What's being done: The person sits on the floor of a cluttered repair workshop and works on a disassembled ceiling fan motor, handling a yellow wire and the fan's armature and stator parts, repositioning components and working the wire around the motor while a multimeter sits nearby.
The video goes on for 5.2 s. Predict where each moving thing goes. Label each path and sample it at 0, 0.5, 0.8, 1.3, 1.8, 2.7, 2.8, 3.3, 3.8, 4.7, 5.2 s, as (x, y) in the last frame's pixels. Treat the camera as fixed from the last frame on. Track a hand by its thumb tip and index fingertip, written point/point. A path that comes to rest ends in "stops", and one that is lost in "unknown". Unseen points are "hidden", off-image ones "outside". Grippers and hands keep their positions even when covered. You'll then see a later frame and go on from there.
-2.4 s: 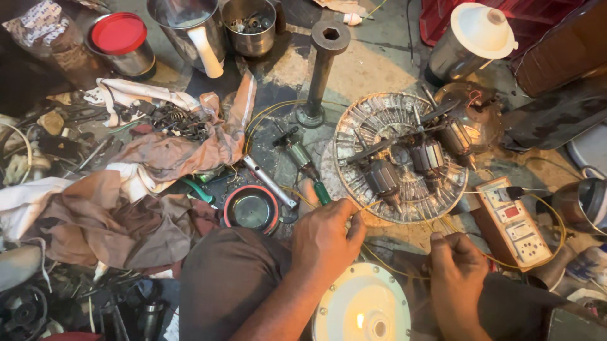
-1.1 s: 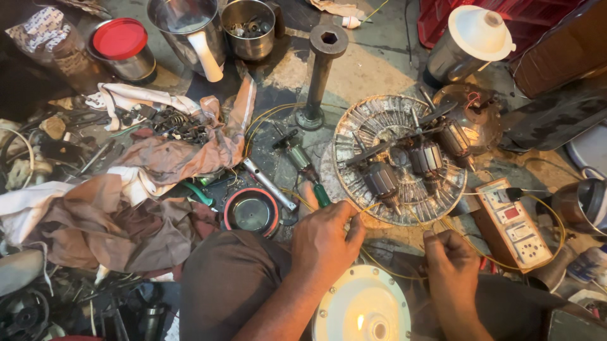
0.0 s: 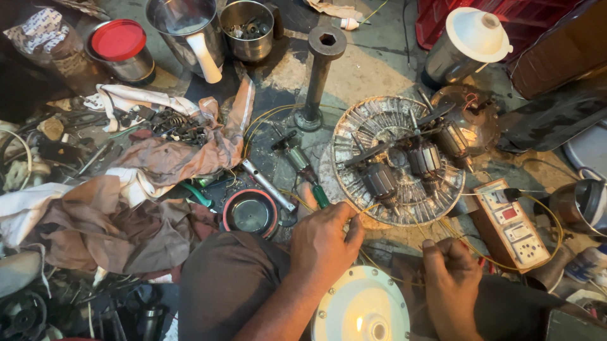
yellow wire: (391, 276) (390, 274) (390, 272) (392, 273) (339, 234) (263, 238) (272, 236) (240, 183) (264, 241) (265, 227) (267, 227)
motor armature with black fan: (378, 179) (378, 179) (378, 179) (378, 179) (378, 179) (368, 175) (339, 173) (283, 170) stops
motor armature with black fan: (424, 158) (424, 158) (424, 158) (424, 158) (424, 158) (424, 158) (424, 158) (424, 158) (424, 158) (381, 181) (381, 184)
left hand: (357, 219)/(350, 219) (358, 221)/(350, 218) (357, 220)/(349, 219) (359, 220)/(350, 219) (315, 202)/(320, 199) (219, 179)/(218, 178) (230, 178)/(228, 176) (234, 196)/(238, 192) (235, 181)/(231, 177) (236, 164)/(234, 162) (240, 161)/(238, 160)
right hand: (430, 244)/(430, 261) (433, 240)/(432, 259) (436, 238)/(433, 255) (433, 237)/(431, 251) (369, 226)/(368, 228) (359, 194)/(380, 163) (337, 197)/(351, 162) (282, 193)/(292, 161) (417, 176)/(449, 158) (368, 198)/(382, 162) (389, 201)/(407, 179)

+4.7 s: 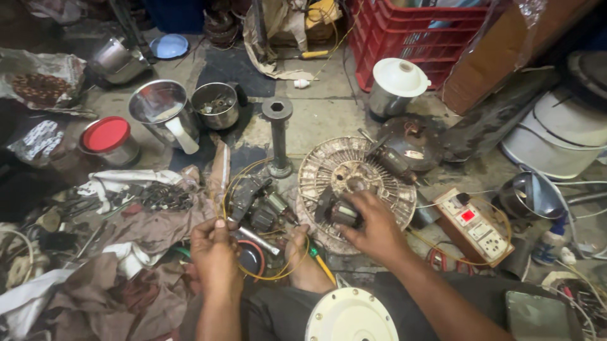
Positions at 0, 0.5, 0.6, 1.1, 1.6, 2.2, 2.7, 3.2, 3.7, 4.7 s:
yellow wire: (256, 276) (256, 275) (266, 279) (318, 239) (350, 280) (350, 286) (338, 279) (342, 281) stops
left hand: (220, 222)/(218, 221) (223, 219)/(220, 218) (236, 227)/(234, 225) (317, 250)/(315, 244) (290, 230)/(282, 226) (284, 234)/(279, 233) stops
right hand: (342, 229)/(346, 195) (359, 227)/(369, 205) (347, 252)/(349, 239) (326, 283)/(328, 275) (406, 266)/(402, 268) (406, 261)/(401, 279) (402, 264)/(399, 282) (405, 264)/(401, 280) (404, 265)/(401, 283) (399, 265)/(395, 281)

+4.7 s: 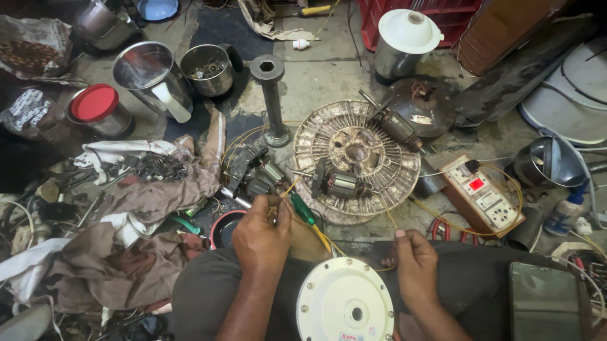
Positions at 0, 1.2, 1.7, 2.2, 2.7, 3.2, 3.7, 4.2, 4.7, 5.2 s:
yellow wire: (341, 251) (341, 252) (350, 252) (356, 244) (355, 238) (357, 246) (356, 244) (357, 249) (369, 247) (378, 259)
left hand: (285, 202)/(276, 204) (286, 202)/(277, 204) (286, 203)/(276, 203) (286, 204)/(278, 203) (286, 204)/(277, 204) (287, 201)/(278, 204) (287, 203)/(278, 204) (287, 202)/(279, 202) (326, 230)/(320, 231) (342, 232)/(338, 228)
right hand: (400, 234)/(395, 250) (395, 236)/(393, 253) (411, 233)/(406, 246) (404, 218)/(407, 233) (398, 204)/(403, 216) (398, 219)/(400, 230) (404, 218)/(406, 228) (400, 227)/(406, 237) (423, 222)/(413, 225) (418, 226)/(410, 225)

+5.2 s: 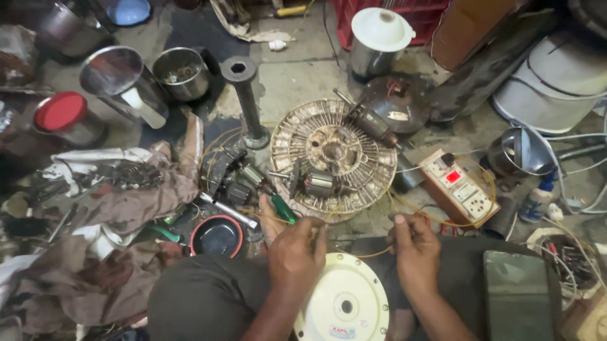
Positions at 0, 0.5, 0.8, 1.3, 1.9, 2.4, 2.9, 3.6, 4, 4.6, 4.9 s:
left hand: (324, 231)/(319, 228) (324, 233)/(315, 237) (329, 249)/(337, 248) (329, 237)/(326, 236) (329, 231)/(326, 232) stops
right hand: (399, 221)/(391, 221) (413, 220)/(406, 236) (416, 223)/(408, 239) (415, 222)/(409, 238) (412, 221)/(410, 242) (401, 221)/(407, 241) (401, 218)/(408, 238) (402, 214)/(408, 234) stops

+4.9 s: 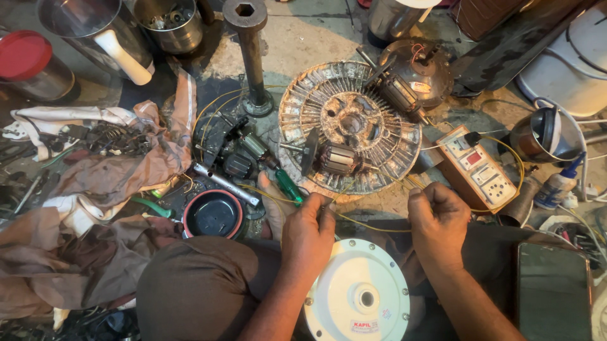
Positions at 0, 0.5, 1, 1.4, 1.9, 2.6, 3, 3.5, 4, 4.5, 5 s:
right hand: (416, 192)/(418, 213) (416, 193)/(420, 215) (416, 194)/(419, 216) (416, 195)/(420, 218) (418, 193)/(419, 214) (418, 191)/(419, 212) (419, 190)/(420, 213) (419, 192)/(420, 213) (419, 188)/(420, 213) (418, 188)/(418, 211) (400, 195)/(409, 216)

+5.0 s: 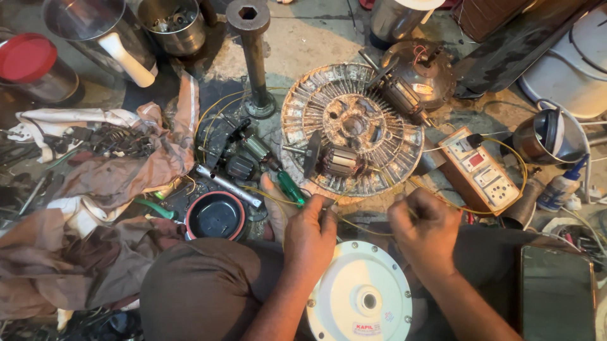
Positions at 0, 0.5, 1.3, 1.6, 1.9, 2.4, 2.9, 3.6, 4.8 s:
right hand: (401, 197)/(410, 218) (394, 194)/(402, 206) (398, 179)/(404, 190) (396, 184)/(401, 188) (396, 192)/(402, 194) (399, 198)/(408, 209) (399, 201)/(411, 215) (398, 205)/(414, 222) (407, 200)/(413, 214)

